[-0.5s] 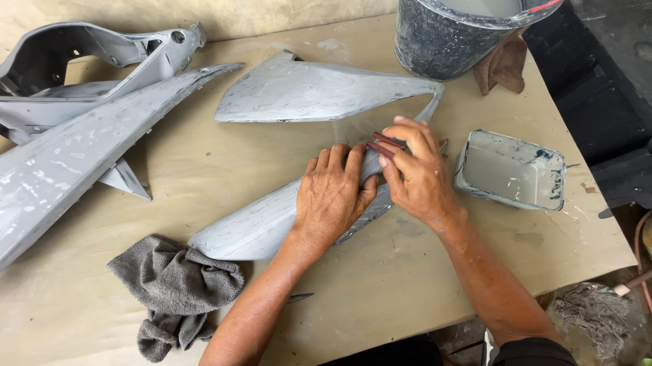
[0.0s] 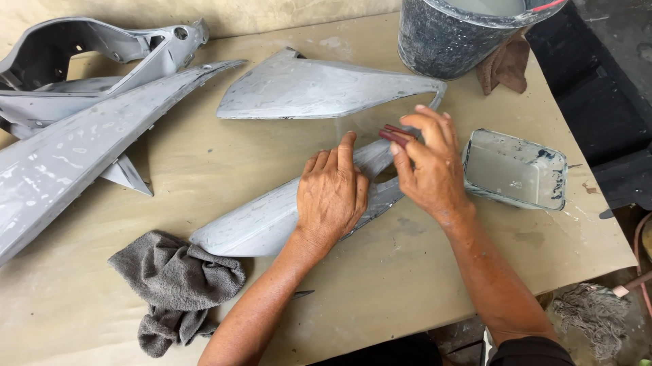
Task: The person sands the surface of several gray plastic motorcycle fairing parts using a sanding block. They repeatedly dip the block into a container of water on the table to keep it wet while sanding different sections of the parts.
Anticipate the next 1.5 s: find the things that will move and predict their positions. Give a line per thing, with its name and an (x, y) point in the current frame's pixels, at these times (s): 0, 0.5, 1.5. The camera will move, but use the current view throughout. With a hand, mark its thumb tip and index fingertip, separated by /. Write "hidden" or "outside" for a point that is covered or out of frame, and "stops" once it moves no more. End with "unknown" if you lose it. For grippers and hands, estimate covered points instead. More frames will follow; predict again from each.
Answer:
dark red sanding block: (397, 136) (384, 150) (402, 132)
right hand: (393, 143)/(393, 143) (376, 159)/(373, 154) (397, 139)/(395, 139)

